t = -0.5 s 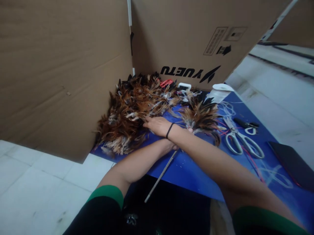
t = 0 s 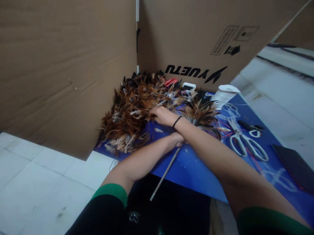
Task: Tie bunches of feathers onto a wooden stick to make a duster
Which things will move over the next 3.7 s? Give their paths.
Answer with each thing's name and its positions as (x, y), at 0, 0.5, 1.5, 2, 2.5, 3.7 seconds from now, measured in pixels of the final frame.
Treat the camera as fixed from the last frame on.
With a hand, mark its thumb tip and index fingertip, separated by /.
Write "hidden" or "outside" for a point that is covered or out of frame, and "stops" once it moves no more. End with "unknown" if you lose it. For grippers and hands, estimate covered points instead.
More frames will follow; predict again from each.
wooden stick with feather head: hidden (188, 129) (194, 130) (195, 131) stops
small tuft of brown feathers: (150, 112) (167, 101) (229, 98) (210, 103) (206, 119) (202, 121)
right hand: (155, 117)/(150, 117) (163, 106)/(163, 103) (222, 102)/(217, 100) (204, 106)/(200, 108) (205, 120)/(202, 121) (204, 124)/(198, 124)

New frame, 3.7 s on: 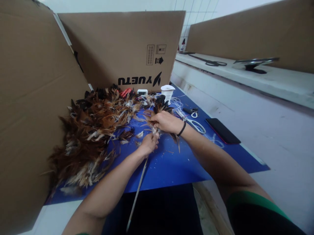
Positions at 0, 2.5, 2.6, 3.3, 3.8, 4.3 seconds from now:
wooden stick with feather head: (155, 132) (157, 135) (157, 135) (159, 136) stops
small tuft of brown feathers: (154, 123) (151, 125) (152, 125) (152, 127) (156, 130) hidden
left hand: (160, 132)/(159, 139) (160, 133)/(161, 141) (160, 133)/(161, 142) (161, 134)/(162, 143) (163, 135)/(163, 144) (165, 136)/(164, 144)
right hand: (155, 124)/(153, 126) (151, 128)/(151, 130) (154, 128)/(154, 131) (152, 127)/(149, 129) (158, 130)/(155, 134) (162, 130)/(158, 135)

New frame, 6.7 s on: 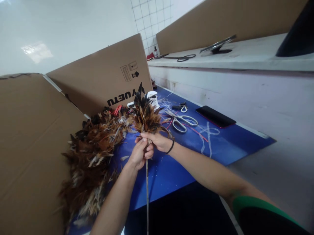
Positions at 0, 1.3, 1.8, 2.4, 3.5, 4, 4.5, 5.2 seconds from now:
wooden stick with feather head: (147, 137) (146, 139) (146, 140) (141, 138) (139, 139) (139, 138) (135, 136) (136, 137)
red plastic string: (189, 128) (189, 128) (189, 128) (189, 128) (189, 128) (189, 128) (189, 128) (173, 121)
left hand: (148, 137)/(149, 144) (149, 140)/(150, 144) (147, 138)/(153, 143) (142, 134)/(144, 142) (141, 135)/(143, 144) (141, 133)/(143, 141) (136, 132)/(139, 140) (137, 131)/(139, 140)
right hand: (140, 134)/(137, 142) (142, 138)/(137, 141) (143, 138)/(140, 143) (142, 144)/(148, 148) (145, 146)/(144, 149) (157, 150)/(156, 151) (182, 130)/(180, 130) (194, 128)/(195, 130)

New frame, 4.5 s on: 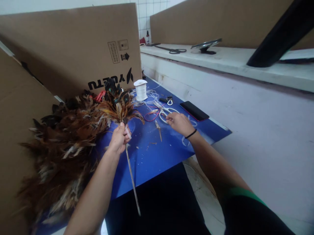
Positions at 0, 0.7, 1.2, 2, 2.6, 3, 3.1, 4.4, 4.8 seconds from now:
wooden stick with feather head: (123, 125) (123, 125) (122, 125) (119, 125) (116, 125) (117, 126) (117, 125) (117, 128) (121, 129)
red plastic string: (158, 114) (160, 112) (171, 99) (87, 13) (148, 97) (155, 138) (155, 138) (160, 136) (169, 133)
left hand: (124, 120)/(127, 129) (125, 120)/(127, 129) (125, 120)/(124, 130) (121, 121)/(122, 129) (118, 120)/(119, 129) (118, 120)/(119, 129) (118, 121)/(119, 129) (117, 124)/(121, 129) (123, 124)/(126, 131)
right hand: (168, 121)/(166, 121) (177, 120)/(178, 122) (178, 91)/(180, 93) outside (190, 78)/(191, 81) (170, 109)/(169, 108) (161, 111)/(159, 111) (136, 131)/(137, 132) (135, 132)/(135, 133)

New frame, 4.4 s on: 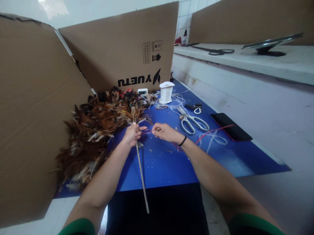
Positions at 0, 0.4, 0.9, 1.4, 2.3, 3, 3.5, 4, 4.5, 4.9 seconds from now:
red plastic string: (178, 145) (190, 145) (186, 145) (167, 118) (167, 130) (184, 137) (183, 137) (183, 136) (184, 136) (186, 138)
left hand: (136, 122)/(138, 127) (141, 123)/(142, 130) (143, 124)/(143, 130) (138, 120)/(138, 127) (133, 120)/(134, 126) (141, 121)/(141, 129) (141, 121)/(141, 131) (140, 122)/(142, 132) (140, 124)/(143, 129) (139, 120)/(138, 128)
right hand: (153, 133)/(153, 134) (151, 134)/(150, 134) (149, 134)/(147, 137) (174, 118)/(171, 118) (176, 120)/(168, 112) (147, 124)/(145, 126) (146, 131)/(145, 134) (145, 133)/(144, 136) (145, 136)/(145, 136) (145, 141)/(149, 145)

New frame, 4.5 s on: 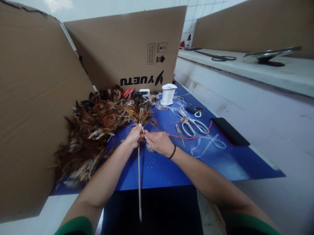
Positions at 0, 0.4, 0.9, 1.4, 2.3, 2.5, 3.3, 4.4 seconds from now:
wooden stick with feather head: (140, 125) (138, 125) (142, 126) (143, 127) (145, 128) (146, 128) (149, 123) (150, 125)
red plastic string: (186, 138) (189, 140) (191, 138) (173, 131) (173, 132) (173, 132) (181, 122) (187, 127)
left hand: (142, 124)/(144, 129) (141, 120)/(140, 128) (145, 122)/(143, 130) (148, 124)/(146, 131) (148, 126)/(148, 132) (148, 126)/(147, 132) (153, 120)/(150, 128) (152, 122)/(154, 129)
right hand: (146, 136)/(146, 136) (147, 141)/(150, 145) (156, 130)/(154, 128) (159, 128)/(157, 127) (162, 123)/(163, 129) (162, 123)/(163, 129) (177, 120)/(176, 123) (165, 120)/(164, 122)

